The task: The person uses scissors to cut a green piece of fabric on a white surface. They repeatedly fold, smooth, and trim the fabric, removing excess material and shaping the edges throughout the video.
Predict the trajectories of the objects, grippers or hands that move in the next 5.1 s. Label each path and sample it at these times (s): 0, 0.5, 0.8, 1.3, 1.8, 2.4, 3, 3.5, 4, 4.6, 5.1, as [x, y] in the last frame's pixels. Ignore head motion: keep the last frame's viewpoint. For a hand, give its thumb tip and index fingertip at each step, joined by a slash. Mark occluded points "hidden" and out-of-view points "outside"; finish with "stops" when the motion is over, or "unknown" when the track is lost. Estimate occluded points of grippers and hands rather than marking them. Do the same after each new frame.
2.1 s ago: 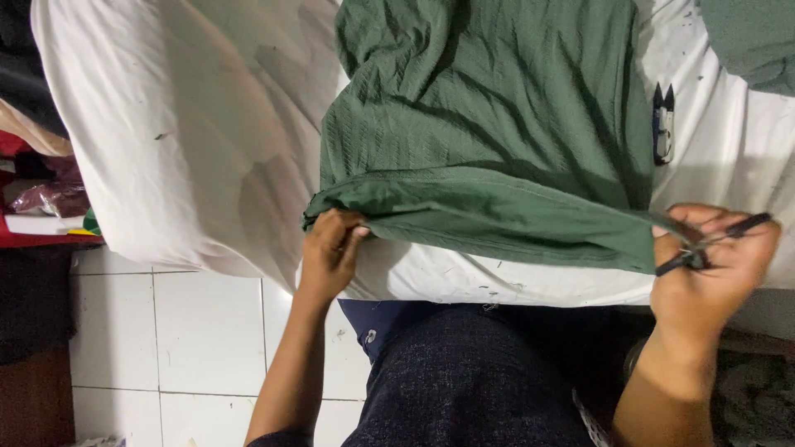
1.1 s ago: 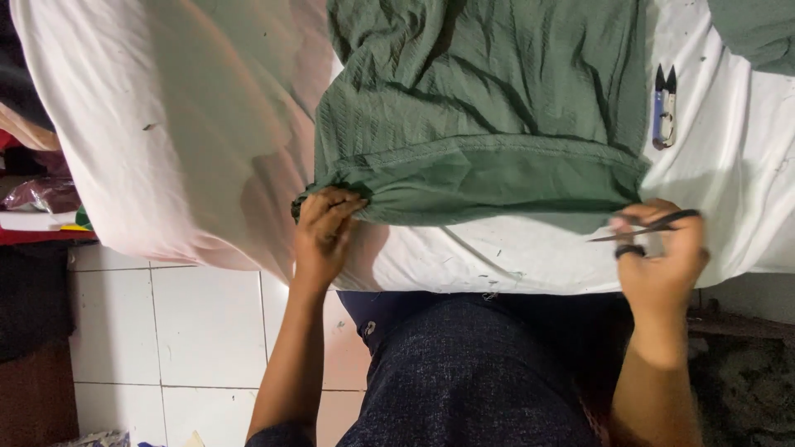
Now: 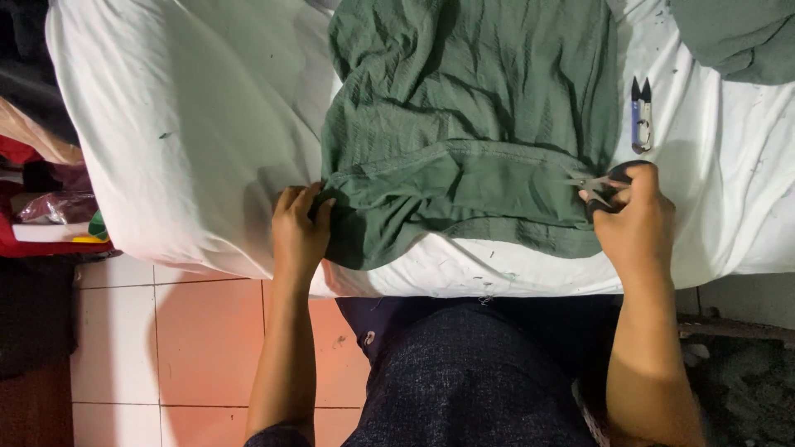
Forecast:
green collared shirt: [470, 118] [469, 141] [470, 152] [480, 137] [481, 116] [473, 114] [475, 113] [471, 122] [476, 125] [475, 126] [475, 120]
black-handled scissors: [604, 189] [659, 272] [656, 234] [717, 160] [694, 141] [647, 193] [537, 194] [562, 256] [561, 242] [653, 186] [678, 192]
left hand: [327, 200]/[317, 181] [296, 264]/[299, 254] [329, 271]/[318, 248] [295, 175]/[284, 176] [281, 167]/[274, 158] [298, 213]/[288, 191] [453, 199]/[459, 182] [455, 246]/[456, 236] [404, 257]/[408, 240] [308, 212]/[306, 196] [296, 196]/[300, 203]
right hand: [590, 197]/[621, 178] [630, 280]/[659, 261] [612, 231]/[663, 225] [672, 150]/[716, 161] [654, 142]/[701, 140] [643, 203]/[667, 191] [514, 187]/[532, 185] [531, 240]/[555, 239] [568, 237]/[570, 229] [641, 194]/[672, 185] [668, 204]/[692, 190]

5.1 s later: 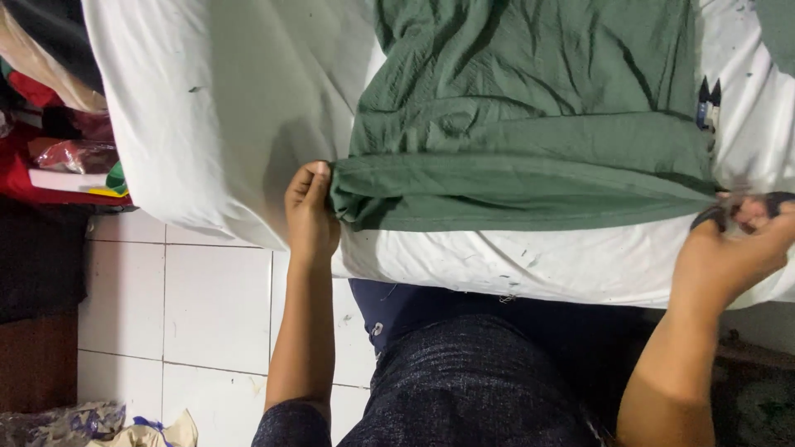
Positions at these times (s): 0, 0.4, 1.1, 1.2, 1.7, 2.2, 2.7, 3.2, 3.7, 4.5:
green collared shirt: [528, 106] [536, 109] [523, 110] [525, 105] [514, 121] [504, 129] [499, 137] [507, 140] [508, 146] [504, 131]
black-handled scissors: [739, 209] [581, 213] [595, 283] [633, 258] [713, 250] [684, 151] [704, 199] [716, 171] [607, 195] [702, 144]
left hand: [324, 169]/[328, 177] [341, 168]/[357, 178] [314, 233]/[329, 233] [324, 214]/[346, 211] [351, 220]/[353, 208] [364, 141]/[357, 139] [330, 159]/[322, 168] [333, 158]/[322, 144] [427, 172]/[425, 170] [350, 158]/[336, 146]
right hand: [724, 219]/[757, 207] [586, 208]/[605, 182] [581, 286]/[600, 267] [594, 253]/[635, 244] [682, 246]/[725, 233] [654, 161]/[701, 150] [672, 191]/[714, 188] [695, 176]/[736, 168] [600, 193]/[618, 192] [678, 161]/[721, 148]

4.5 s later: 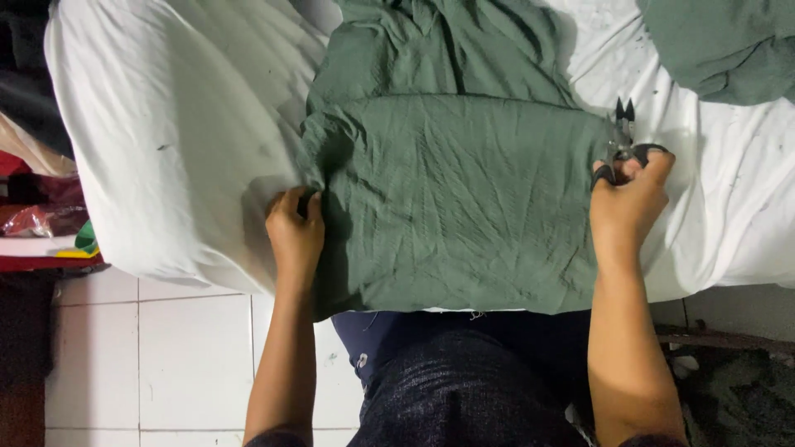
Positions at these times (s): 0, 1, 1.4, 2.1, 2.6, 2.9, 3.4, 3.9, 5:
green collared shirt: [453, 161] [452, 176] [453, 179] [447, 178] [446, 177] [443, 168] [449, 176] [444, 173] [467, 197]
black-handled scissors: [621, 156] [680, 235] [545, 188] [459, 130] [527, 127] [555, 266] [591, 150] [628, 76] [630, 214]
left hand: [317, 199]/[303, 189] [285, 253]/[287, 247] [327, 204]/[311, 184] [394, 175]/[385, 156] [379, 159]/[379, 165] [393, 278]/[393, 288] [327, 184]/[300, 173] [289, 111]/[299, 106] [284, 245]/[277, 226]
right hand: [606, 173]/[636, 159] [650, 238]/[674, 223] [536, 202]/[556, 176] [453, 145]/[471, 123] [498, 125]/[532, 124] [531, 282]/[543, 265] [566, 154]/[608, 134] [578, 86]/[607, 78] [625, 226]/[656, 215]

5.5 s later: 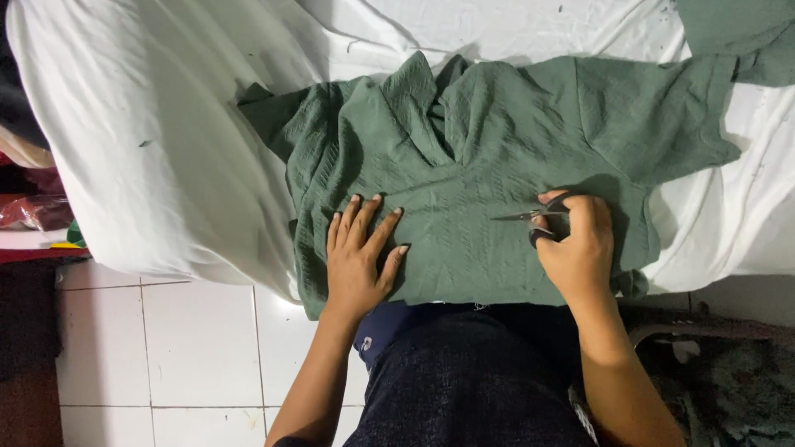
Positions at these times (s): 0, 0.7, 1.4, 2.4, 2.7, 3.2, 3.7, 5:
green collared shirt: [472, 186] [463, 187] [465, 193] [464, 193] [461, 192] [463, 196] [452, 199] [452, 202]
black-handled scissors: [544, 215] [497, 206] [512, 185] [485, 127] [489, 133] [491, 140] [467, 165] [501, 186]
left hand: [403, 245]/[399, 212] [413, 179]/[417, 161] [426, 153]/[425, 155] [432, 169]/[421, 147] [426, 167]/[418, 148] [409, 124]/[392, 122] [401, 142]/[405, 147] [361, 146]/[369, 149]
right hand: [539, 218]/[552, 210] [470, 211]/[498, 179] [486, 186]/[521, 162] [455, 137]/[485, 125] [464, 132]/[496, 123] [462, 142]/[493, 131] [445, 151]/[469, 148] [459, 178]/[489, 162]

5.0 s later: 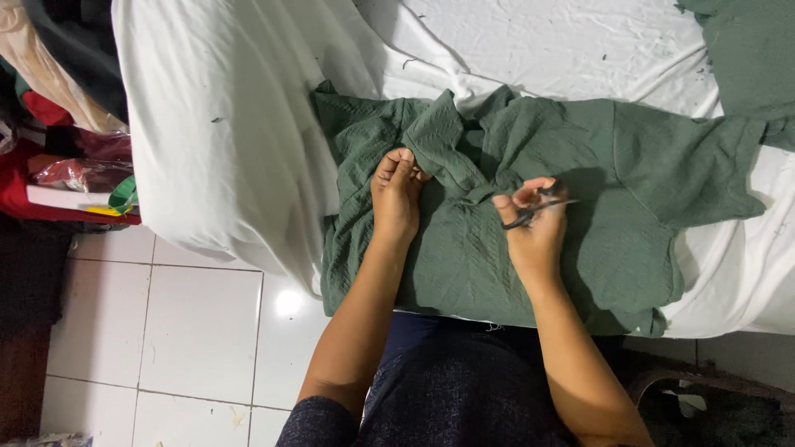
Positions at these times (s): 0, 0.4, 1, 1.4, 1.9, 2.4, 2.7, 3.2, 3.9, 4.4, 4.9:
green collared shirt: [487, 217] [489, 219] [499, 216] [491, 220] [491, 215] [495, 217] [498, 218] [505, 224] [497, 232] [487, 224] [494, 224]
black-handled scissors: [538, 207] [521, 203] [529, 176] [508, 151] [490, 155] [536, 199] [535, 209] [577, 159] [524, 198] [544, 192] [550, 200]
left hand: [408, 154]/[413, 158] [399, 157]/[407, 160] [390, 184]/[399, 189] [388, 170]/[396, 173] [391, 175]/[396, 178] [394, 184]/[397, 190] [408, 200]/[408, 208] [406, 229]/[409, 240] [487, 163]/[485, 165] [472, 166]/[474, 150] [461, 189]/[463, 161]
right hand: [499, 195]/[529, 184] [493, 215]/[542, 169] [507, 171]/[538, 166] [497, 168]/[519, 151] [482, 170]/[511, 151] [511, 201]/[540, 192] [514, 201]/[550, 197] [538, 162]/[564, 158] [496, 199]/[523, 184] [497, 195]/[553, 152] [532, 202]/[561, 199]

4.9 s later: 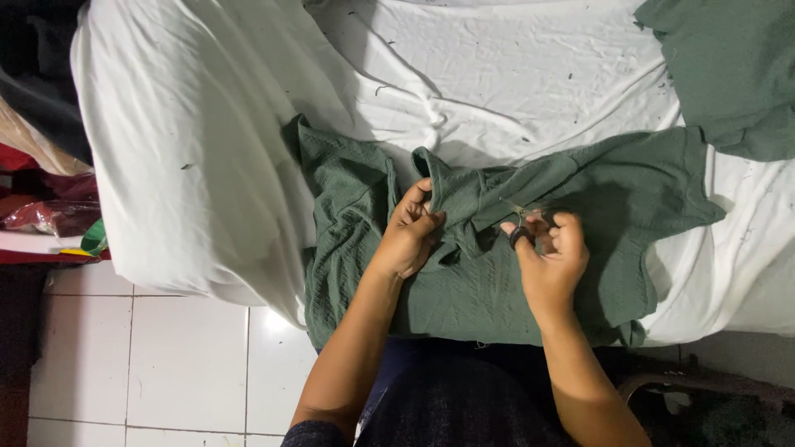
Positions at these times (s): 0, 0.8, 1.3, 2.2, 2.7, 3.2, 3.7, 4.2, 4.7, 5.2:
green collared shirt: [475, 246] [478, 243] [484, 244] [494, 250] [491, 254] [491, 240] [488, 240] [474, 257] [469, 246] [461, 247]
black-handled scissors: [527, 223] [548, 227] [518, 197] [681, 188] [647, 130] [675, 102] [684, 114] [550, 236] [568, 232] [555, 229]
left hand: [440, 213]/[441, 185] [440, 219]/[440, 191] [447, 214]/[453, 183] [387, 177]/[368, 136] [452, 199]/[444, 172] [398, 143]/[380, 117] [485, 230]/[478, 214] [454, 169]/[489, 187] [433, 229]/[441, 191] [420, 219]/[426, 192]
right hand: [509, 226]/[537, 222] [520, 228]/[547, 223] [505, 202]/[535, 190] [645, 187]/[698, 194] [628, 142]/[664, 129] [638, 120]/[692, 102] [646, 119]/[688, 115] [524, 243]/[557, 216] [539, 225]/[561, 225] [534, 230]/[562, 223]

